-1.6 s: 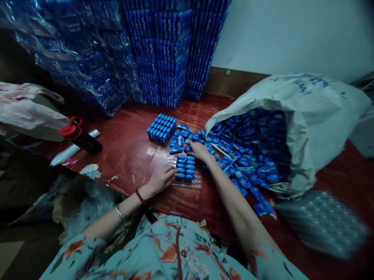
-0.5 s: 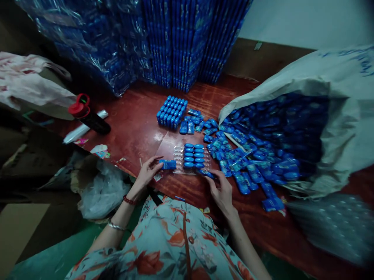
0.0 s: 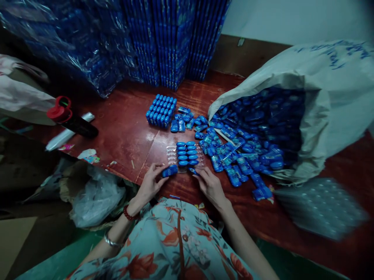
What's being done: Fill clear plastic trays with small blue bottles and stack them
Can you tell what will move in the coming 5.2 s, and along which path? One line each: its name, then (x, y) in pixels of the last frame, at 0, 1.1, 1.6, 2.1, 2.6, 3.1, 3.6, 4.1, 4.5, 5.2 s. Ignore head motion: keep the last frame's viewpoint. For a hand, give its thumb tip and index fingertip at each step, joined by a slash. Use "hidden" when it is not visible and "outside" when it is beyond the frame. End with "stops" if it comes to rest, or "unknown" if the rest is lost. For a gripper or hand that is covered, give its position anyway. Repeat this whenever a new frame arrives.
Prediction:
small blue bottle: (169, 171) (177, 160) stops
small blue bottle: (193, 171) (187, 163) stops
small blue bottle: hidden (174, 125) (170, 131) (165, 137) (169, 133) (170, 138) (171, 136) (173, 134) stops
small blue bottle: hidden hidden (210, 136) (207, 156) (214, 147) (205, 146) (204, 144) hidden hidden hidden
small blue bottle: hidden hidden hidden hidden hidden hidden hidden (183, 124) (182, 120) (181, 113)
small blue bottle: hidden hidden hidden hidden hidden hidden hidden (198, 136) (196, 135) (202, 157)
left hand: (168, 176)/(170, 166) (177, 158)/(176, 156) (176, 130)/(181, 126) (166, 139)/(166, 135) (170, 135)/(171, 129) (167, 142)/(171, 139) (173, 142)/(178, 141) (171, 142)/(179, 134) (186, 130)/(188, 121) (177, 117)/(180, 109)
right hand: (196, 175)/(192, 172) (204, 168)/(201, 158) (204, 136)/(209, 133) (211, 150)/(209, 148) (214, 148)/(215, 148) (206, 149)/(203, 144) (202, 149)/(200, 146) (208, 139)/(201, 140) (198, 136)/(195, 131) (205, 159)/(200, 154)

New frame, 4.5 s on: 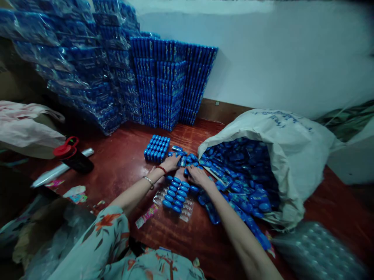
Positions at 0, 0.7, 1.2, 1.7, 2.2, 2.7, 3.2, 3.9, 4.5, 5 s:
small blue bottle: (175, 160) (174, 154) (161, 182) stops
small blue bottle: (188, 173) (194, 196) (189, 190) (186, 185) stops
small blue bottle: hidden hidden hidden hidden (183, 160) (182, 159) (149, 187) hidden hidden hidden
small blue bottle: hidden hidden hidden (200, 172) (194, 165) (195, 172) (207, 194) (197, 193) (186, 193) (186, 193)
left hand: (178, 167)/(181, 158) (170, 156)/(173, 149) (161, 183)/(164, 179) (161, 187)/(169, 183) (181, 161)/(182, 159) (181, 160)/(186, 157) (148, 187)/(146, 183) (159, 191)/(164, 191) (190, 166)/(191, 162) (192, 163)/(187, 155)
right hand: (190, 174)/(186, 168) (196, 199)/(191, 193) (193, 193)/(188, 187) (189, 192)/(184, 191) (196, 164)/(197, 160) (191, 177)/(195, 165) (208, 193)/(208, 188) (188, 196)/(182, 193) (195, 188)/(192, 179) (197, 201)/(197, 196)

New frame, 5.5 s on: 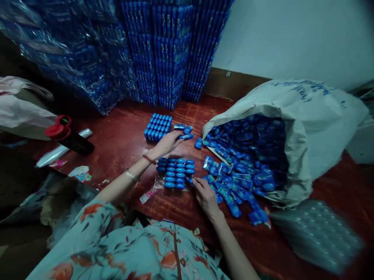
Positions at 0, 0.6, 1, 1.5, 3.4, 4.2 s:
right hand: (197, 186)/(189, 179) (194, 180)/(191, 180) (197, 184)/(190, 182) (190, 182)/(183, 181) (216, 164)/(216, 157) (193, 192)/(184, 188)

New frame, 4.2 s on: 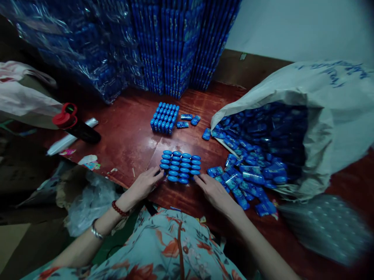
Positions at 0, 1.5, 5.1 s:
left hand: (156, 177)/(166, 174) (185, 205)/(193, 197) (161, 139)/(158, 135)
right hand: (201, 184)/(192, 179) (219, 198)/(220, 192) (185, 128)/(183, 124)

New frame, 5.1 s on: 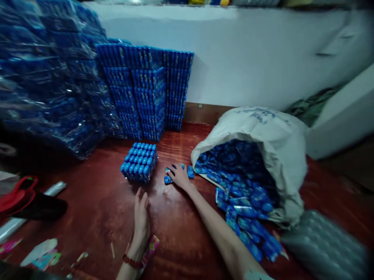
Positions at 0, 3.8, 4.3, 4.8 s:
heap of small blue bottles: (243, 194) (229, 204) (220, 214) (223, 210)
left hand: (145, 193)/(141, 187) (229, 167)/(224, 160) (206, 198)/(209, 182) (199, 274)/(201, 234)
right hand: (168, 172)/(166, 168) (236, 163)/(236, 158) (211, 181)/(213, 169) (229, 270)/(232, 240)

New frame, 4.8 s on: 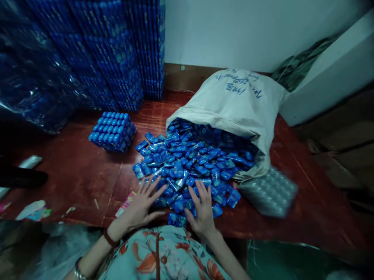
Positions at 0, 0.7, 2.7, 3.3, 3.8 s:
clear plastic tray: hidden hidden (235, 189) (149, 210) (130, 218)
heap of small blue bottles: (186, 167) (182, 159) (178, 159) stops
left hand: (162, 211)/(166, 186) (163, 184)/(161, 166) (149, 202)/(152, 189) (141, 193)/(144, 184) (137, 186)/(135, 180)
right hand: (185, 207)/(189, 187) (166, 180)/(167, 165) (240, 212)/(240, 205) (173, 227)/(169, 226) (153, 188)/(145, 185)

